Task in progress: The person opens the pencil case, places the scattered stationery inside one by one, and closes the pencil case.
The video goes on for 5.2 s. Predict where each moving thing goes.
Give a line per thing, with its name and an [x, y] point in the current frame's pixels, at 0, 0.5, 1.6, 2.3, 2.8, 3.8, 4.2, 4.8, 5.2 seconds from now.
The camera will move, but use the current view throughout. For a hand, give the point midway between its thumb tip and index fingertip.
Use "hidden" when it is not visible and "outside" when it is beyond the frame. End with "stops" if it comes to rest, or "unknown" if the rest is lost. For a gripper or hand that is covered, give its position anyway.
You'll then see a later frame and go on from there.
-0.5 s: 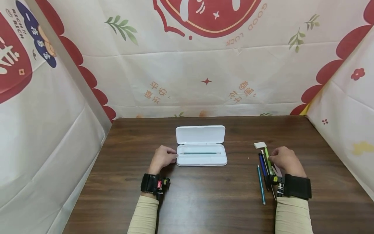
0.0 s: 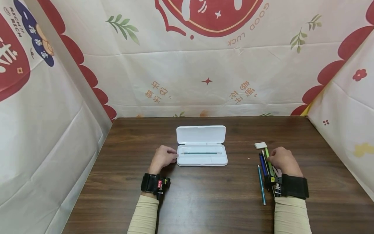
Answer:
light green pen: [270, 164] [270, 163] [271, 161] [270, 159] [270, 156] [262, 154] [258, 154] [248, 153] [241, 151]
right hand: [276, 161] [277, 162] [275, 159] [275, 156] [277, 154] [267, 150] [262, 150] [251, 149] [244, 149]

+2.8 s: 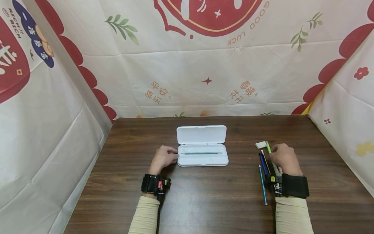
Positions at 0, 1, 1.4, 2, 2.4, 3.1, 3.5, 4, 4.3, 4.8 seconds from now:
light green pen: [271, 157] [263, 154] [260, 154] [249, 153] [242, 151] [233, 150] [226, 148] [220, 146] [215, 145] [210, 144]
right hand: [278, 154] [268, 150] [263, 150] [252, 149] [245, 149] [236, 146] [229, 145] [223, 145] [219, 144] [214, 144]

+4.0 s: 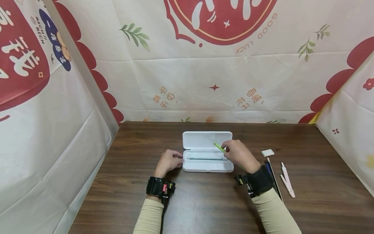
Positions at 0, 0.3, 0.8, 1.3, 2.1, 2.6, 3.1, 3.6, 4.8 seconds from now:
light green pen: [225, 152] [220, 151] [215, 150] [211, 150] [206, 151] [205, 151] [203, 151] [201, 153] [199, 158]
right hand: [229, 151] [225, 151] [219, 150] [216, 150] [212, 151] [212, 152] [210, 152] [208, 155] [205, 157]

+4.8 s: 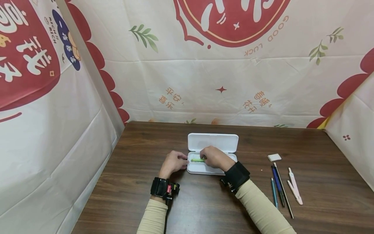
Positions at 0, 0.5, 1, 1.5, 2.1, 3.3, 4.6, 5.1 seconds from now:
right hand: [210, 160] [211, 159] [215, 158] [222, 159] [237, 161] [269, 163] [288, 171] [288, 174]

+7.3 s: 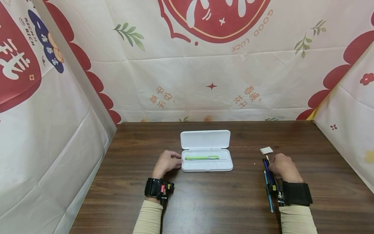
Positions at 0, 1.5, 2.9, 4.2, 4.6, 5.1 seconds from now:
black pencil with white tip: [274, 177] [274, 175] [269, 170] [254, 168] [251, 166] [247, 166]
right hand: [279, 169] [278, 166] [272, 159] [256, 158] [253, 159] [248, 159]

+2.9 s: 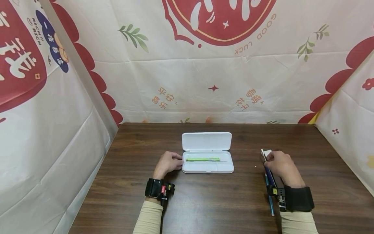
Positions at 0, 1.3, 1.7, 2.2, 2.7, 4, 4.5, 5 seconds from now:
black pencil with white tip: [271, 173] [255, 170] [252, 169] [248, 169] [242, 167] [221, 156] [215, 155] [212, 153]
right hand: [273, 162] [257, 161] [254, 161] [249, 161] [243, 161] [225, 156] [220, 155] [217, 154]

